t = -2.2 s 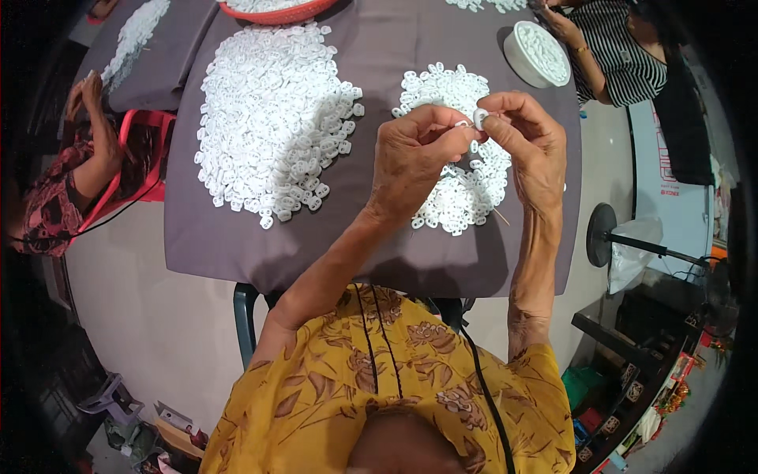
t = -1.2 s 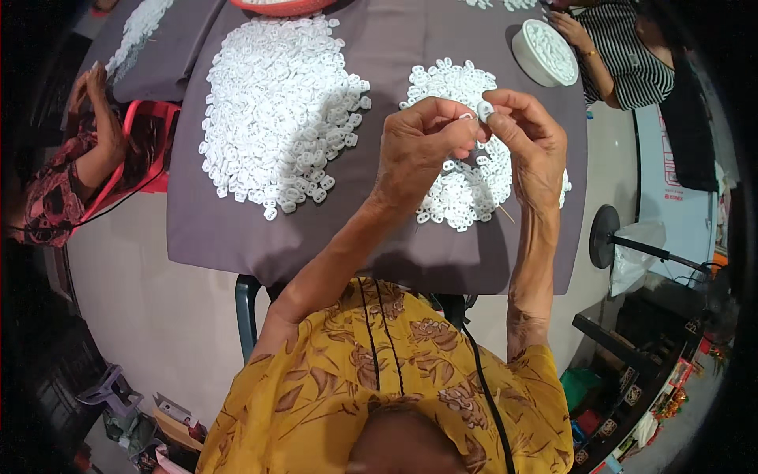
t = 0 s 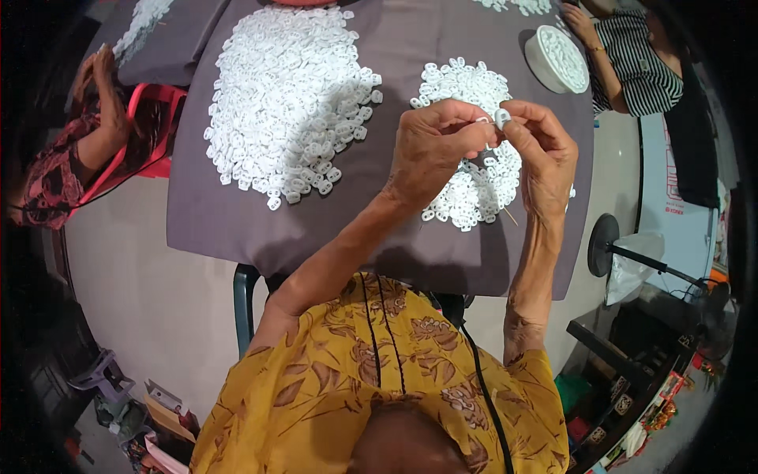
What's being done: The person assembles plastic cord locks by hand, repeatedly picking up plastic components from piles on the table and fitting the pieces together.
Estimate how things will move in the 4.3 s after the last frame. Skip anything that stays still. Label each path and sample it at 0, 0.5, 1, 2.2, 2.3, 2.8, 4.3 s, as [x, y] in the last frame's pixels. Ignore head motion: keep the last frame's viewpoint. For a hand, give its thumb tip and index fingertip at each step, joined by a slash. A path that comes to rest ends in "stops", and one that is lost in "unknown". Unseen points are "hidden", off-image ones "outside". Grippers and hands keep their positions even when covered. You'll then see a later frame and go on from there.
white cord lock housing: [502, 117] [501, 119] [489, 119] [479, 139] [478, 141] [479, 147] [479, 152]
white cord lock plunger: [483, 121] [487, 119] hidden [473, 140] [472, 142] [474, 146] [474, 153]
left hand: [486, 130]/[492, 127] [487, 128]/[491, 127] [476, 115]/[482, 125] [475, 125]/[478, 137] [474, 127]/[477, 139] [475, 133]/[478, 145] [474, 139]/[477, 149]
right hand: [510, 127]/[506, 109] [507, 126]/[504, 107] [486, 130]/[491, 109] [473, 148]/[483, 132] [470, 150]/[481, 130] [472, 150]/[485, 149] [469, 156]/[490, 159]

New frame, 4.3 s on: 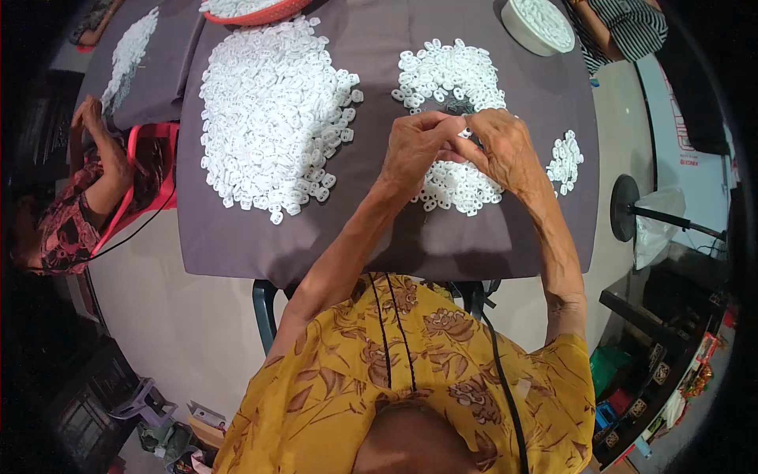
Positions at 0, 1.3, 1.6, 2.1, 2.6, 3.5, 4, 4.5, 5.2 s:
white cord lock housing: [465, 133] [367, 86] [288, 97] hidden hidden hidden hidden hidden hidden
white cord lock plunger: hidden hidden hidden hidden [439, 147] [420, 138] [435, 142] [448, 134] [451, 131]
left hand: [457, 120]/[464, 130] [359, 84]/[364, 86] [284, 98]/[285, 97] [319, 101]/[311, 93] [433, 151]/[432, 144] [415, 134]/[416, 137] [430, 130]/[436, 136] [446, 123]/[450, 127] [448, 120]/[452, 126]
right hand: [457, 138]/[479, 137] [482, 134]/[483, 126] [474, 125]/[472, 117] [447, 127]/[445, 120] [449, 150]/[455, 151] [457, 126]/[459, 126] [466, 137]/[469, 139] [474, 129]/[476, 130] [467, 125]/[467, 121]

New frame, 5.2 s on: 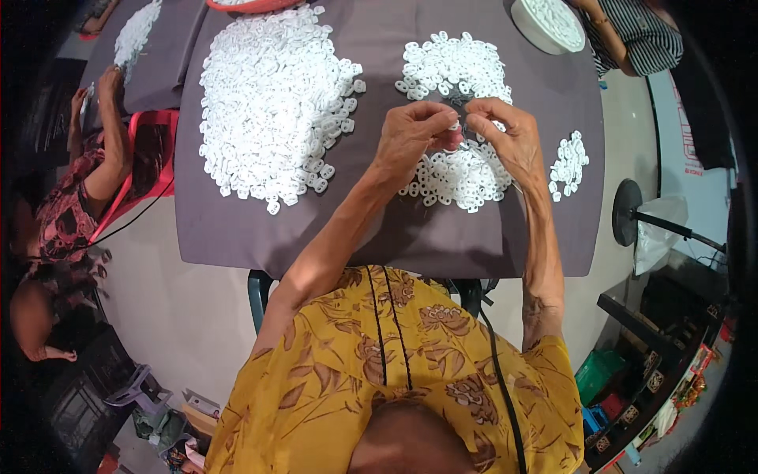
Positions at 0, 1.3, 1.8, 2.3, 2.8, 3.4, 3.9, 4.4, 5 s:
white cord lock plunger: [455, 126] [467, 111] [465, 114] [455, 104] [457, 107] hidden hidden hidden hidden
left hand: [452, 114]/[456, 120] [463, 112]/[463, 98] [464, 113]/[462, 103] [448, 101]/[448, 96] [451, 106]/[450, 102] [428, 95]/[434, 94] [431, 98]/[436, 98] [430, 99]/[435, 98] [454, 111]/[460, 115]
right hand: [472, 119]/[472, 116] [485, 116]/[482, 112] [482, 116]/[479, 114] [482, 116]/[478, 111] [466, 118]/[465, 114] [490, 116]/[488, 112] [474, 120]/[472, 113] [455, 116]/[468, 115] [483, 104]/[470, 96]

